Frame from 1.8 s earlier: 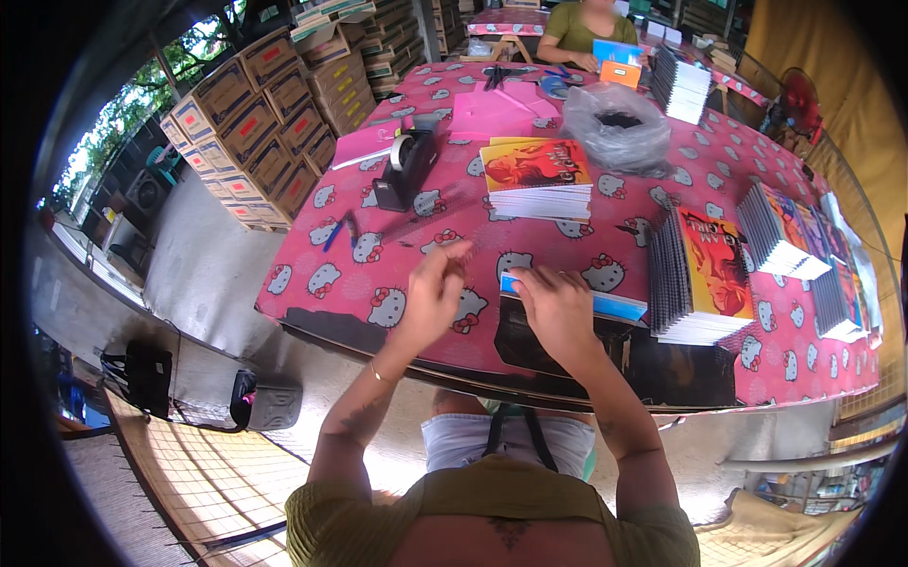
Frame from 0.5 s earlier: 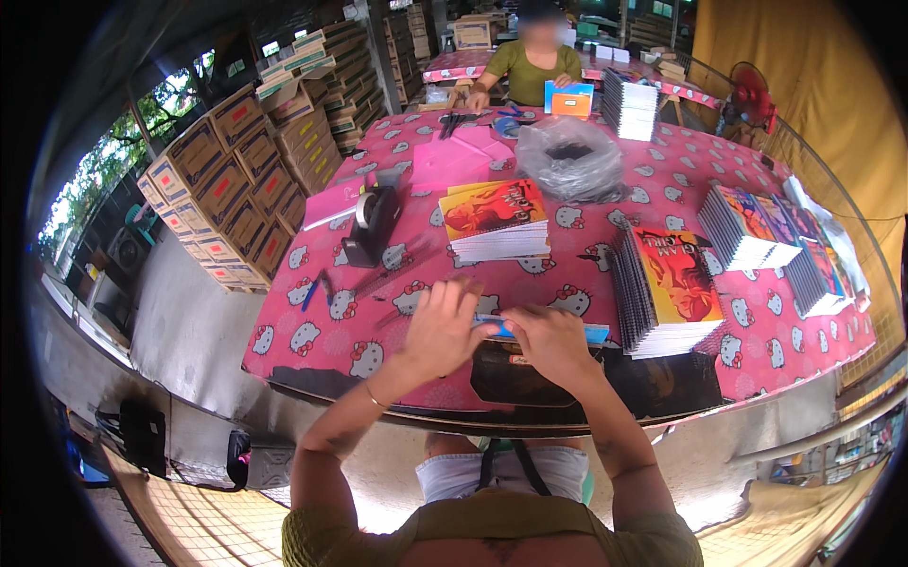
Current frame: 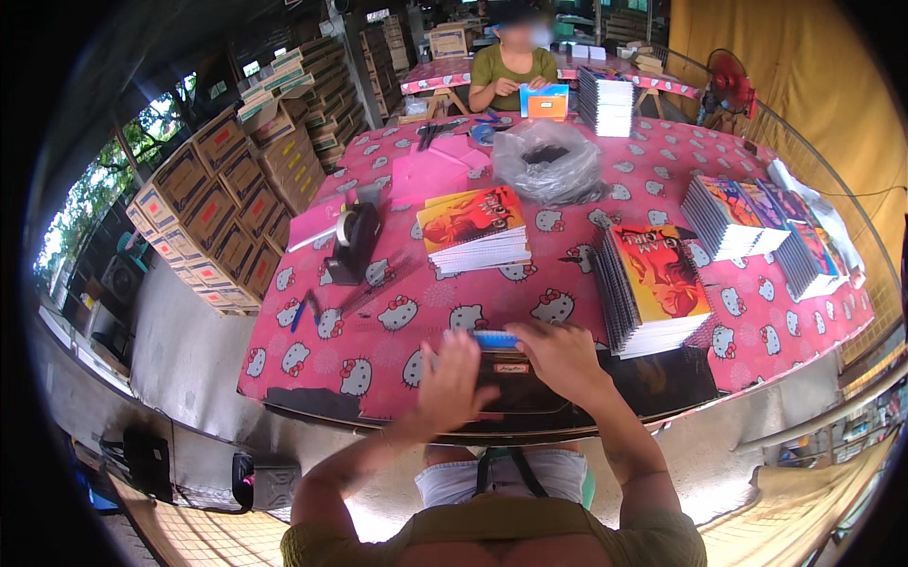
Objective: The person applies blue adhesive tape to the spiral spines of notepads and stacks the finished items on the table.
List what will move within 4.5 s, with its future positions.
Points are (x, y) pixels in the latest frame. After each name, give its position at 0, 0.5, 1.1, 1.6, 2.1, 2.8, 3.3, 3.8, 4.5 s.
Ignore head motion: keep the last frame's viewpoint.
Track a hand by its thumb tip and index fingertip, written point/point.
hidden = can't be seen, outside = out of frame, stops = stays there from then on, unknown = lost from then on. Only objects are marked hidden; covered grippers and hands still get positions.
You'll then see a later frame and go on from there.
Glam Girl notebook with blue back: (508, 340) (523, 343) (524, 342) (509, 342) (499, 341) (496, 341) (501, 342) (503, 343) (664, 273)
black spiral binding coil: (433, 336) (466, 332) (476, 331) (476, 329) (481, 331) (489, 332) (492, 332) (493, 337) hidden
left hand: (494, 374)/(467, 324) (509, 384)/(498, 330) (521, 392)/(519, 349) (528, 360)/(509, 299) (533, 378)/(513, 324) (545, 390)/(533, 332) (545, 345)/(542, 325) (523, 350)/(530, 334) (614, 289)/(640, 286)
right hand: (520, 343)/(510, 324) (527, 343)/(519, 326) (554, 350)/(560, 307) (541, 342)/(555, 314) (537, 348)/(540, 329) (533, 355)/(533, 342) (549, 355)/(550, 345) (557, 338)/(566, 331) (702, 319)/(710, 299)

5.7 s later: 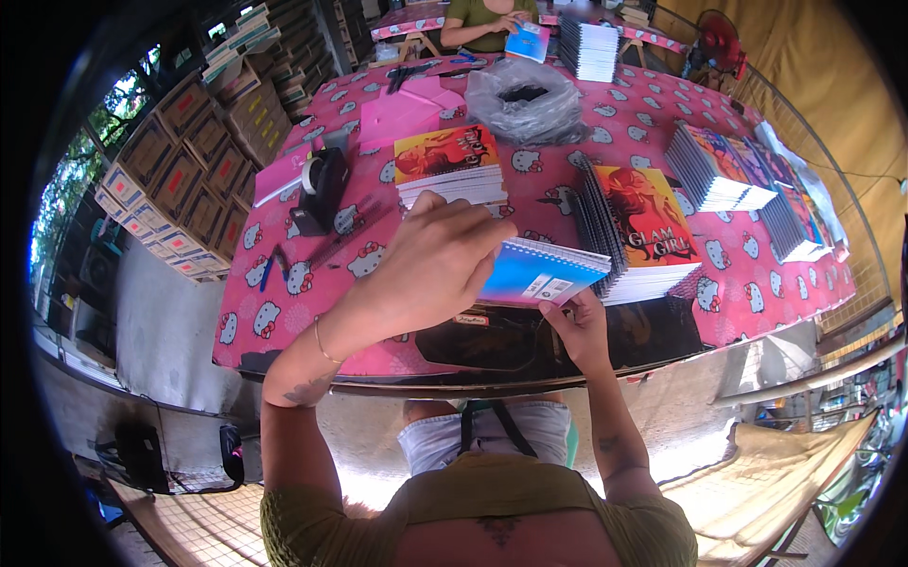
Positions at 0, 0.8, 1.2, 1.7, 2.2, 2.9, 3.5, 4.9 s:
Glam Girl notebook with blue back: (528, 269) (497, 287) (498, 286) (498, 285) (496, 286) (476, 286) (487, 290) (471, 289)
black spiral binding coil: hidden (340, 240) (366, 284) (371, 289) (367, 283) (392, 272) (421, 277) (461, 277)
left hand: (482, 255)/(504, 234) (379, 224)/(374, 214) (404, 275)/(403, 259) (415, 290)/(411, 266) (427, 286)/(426, 268) (471, 320)/(444, 267) (493, 302)/(475, 244) (526, 332)/(519, 271)
right hand: (543, 306)/(547, 285) (529, 298)/(543, 263) (449, 300)/(445, 273) (438, 287)/(440, 279) (456, 288)/(452, 274) (500, 287)/(486, 271) (505, 289)/(493, 263) (525, 306)/(520, 293)

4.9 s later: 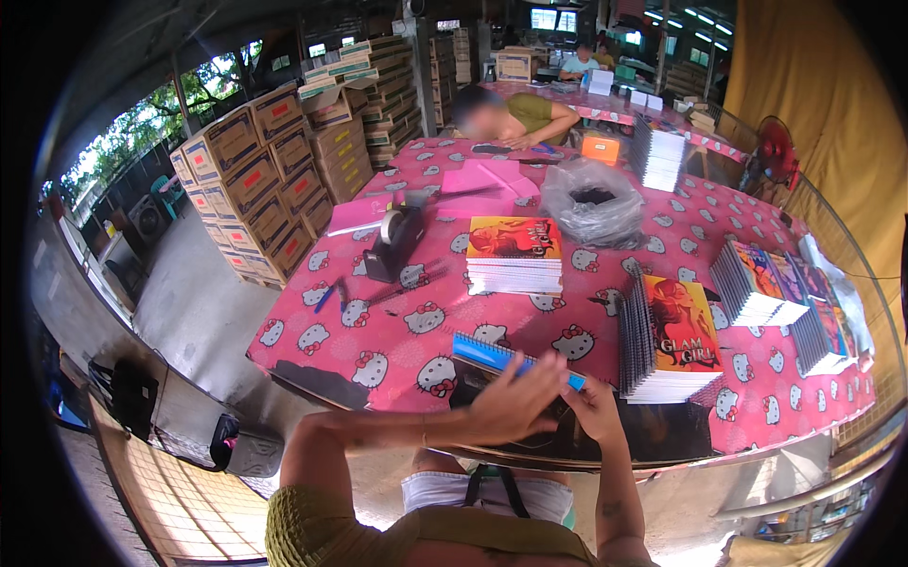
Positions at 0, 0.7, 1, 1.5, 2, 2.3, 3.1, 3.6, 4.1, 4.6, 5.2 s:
Glam Girl notebook with blue back: (516, 364) (514, 364) (513, 364) (511, 365) (716, 276) (733, 271) (692, 326) stops
Glam Girl notebook with blue back: (514, 238) (514, 238) (514, 238) (514, 238) (514, 238) (514, 238) (514, 238) (516, 240) (561, 343) (558, 352) (533, 370)
left hand: (556, 412)/(563, 357) (557, 385)/(562, 351) (561, 376)/(562, 364) (535, 382)/(545, 368) (660, 301)/(679, 296) (699, 251)/(711, 240) (679, 269)/(680, 246) (495, 269)/(506, 259) (542, 323)/(565, 305) (536, 349)/(565, 329) (467, 363)/(474, 346)
right hand: (560, 390)/(558, 378) (567, 390)/(571, 378) (578, 383)/(577, 374) (568, 378)/(578, 373) (719, 373)/(738, 357) (714, 363)/(765, 339) (652, 359)/(678, 330) (602, 360)/(614, 333) (571, 382)/(583, 362) (566, 390)/(574, 379) (560, 388)/(582, 362)

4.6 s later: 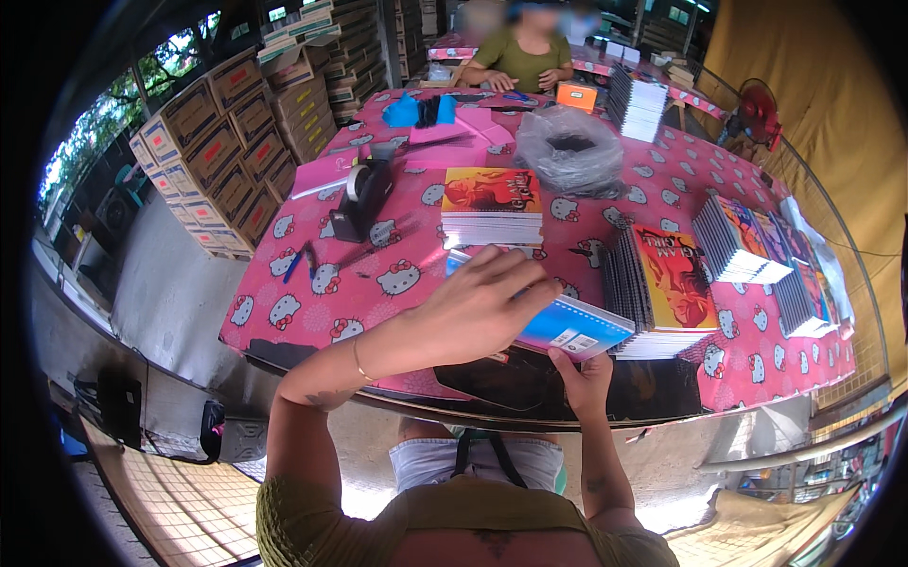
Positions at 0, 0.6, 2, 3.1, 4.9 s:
Glam Girl notebook with blue back: (543, 310) (515, 329) (529, 325) (526, 323) (521, 328)
black spiral binding coil: hidden hidden (382, 270) (390, 253) (433, 302)
black notebook holder stand: (499, 377) (500, 363) (518, 364) stops
left hand: (522, 310)/(553, 288) (445, 326)/(451, 306) (414, 263)/(415, 254) (405, 232)/(409, 227) (486, 371)/(475, 322)
right hand: (551, 349)/(559, 337) (545, 347)/(566, 318) (478, 309)/(480, 300) (476, 311)/(480, 301) (519, 330)/(515, 308)

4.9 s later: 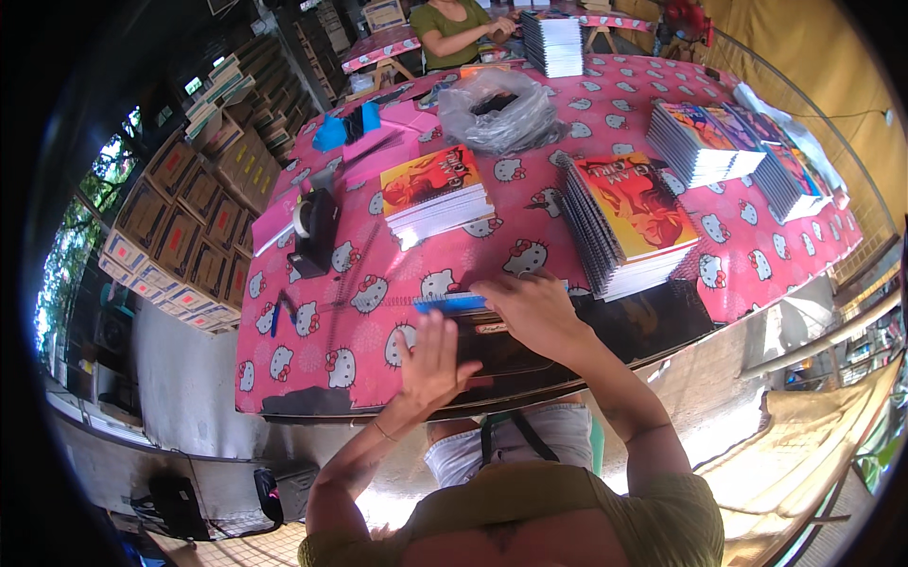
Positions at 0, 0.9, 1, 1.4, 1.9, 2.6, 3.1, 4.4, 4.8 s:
Glam Girl notebook with blue back: (490, 301) (495, 293) (489, 295) (476, 292) (463, 295) (460, 298) (460, 299) (646, 204) (648, 200)
black spiral binding coil: (404, 301) (415, 291) (434, 291) (442, 285) (450, 285) (461, 288) (459, 290) hidden hidden
left hand: (478, 351)/(450, 307) (498, 329)/(482, 273) (499, 332)/(482, 276) (495, 311)/(470, 254) (504, 307)/(483, 252) (529, 333)/(512, 275) (515, 295)/(511, 282) (626, 145)/(613, 135) (588, 123)/(573, 116)
right hand: (491, 302)/(480, 282) (531, 298)/(528, 280) (525, 298)/(523, 285) (510, 299)/(505, 287) (504, 306)/(499, 291) (509, 313)/(504, 289) (532, 285)/(525, 281) (663, 240)/(677, 223) (636, 226)/(638, 222)

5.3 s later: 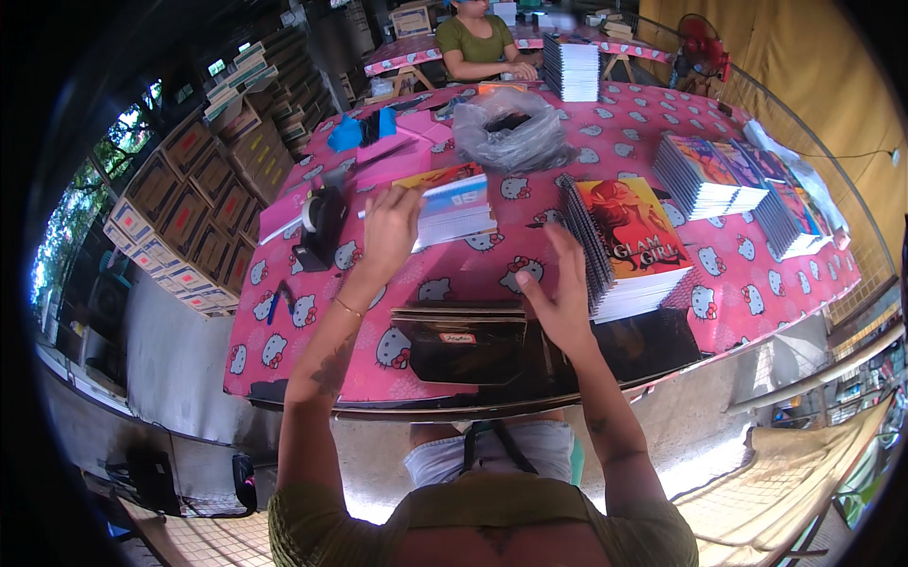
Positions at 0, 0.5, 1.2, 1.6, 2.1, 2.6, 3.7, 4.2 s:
Glam Girl notebook with blue back: (440, 190) (483, 275) (496, 305) (477, 308) (479, 305) (479, 303) (467, 307) (471, 314)
black spiral binding coil: hidden hidden (357, 277) (353, 278) (362, 334) (367, 313) (381, 299) (401, 308)
left hand: (424, 210)/(426, 194) (462, 270)/(469, 249) (397, 260)/(387, 250) (385, 263)/(381, 247) (395, 318)/(397, 315) (409, 311)/(406, 298) (464, 317)/(427, 270) (476, 325)/(450, 275)
right hand: (523, 275)/(545, 237) (518, 309)/(522, 292) (524, 316)/(536, 294) (443, 326)/(440, 299) (424, 306)/(427, 297) (426, 308)/(429, 301) (493, 308)/(475, 293) (488, 310)/(475, 294)

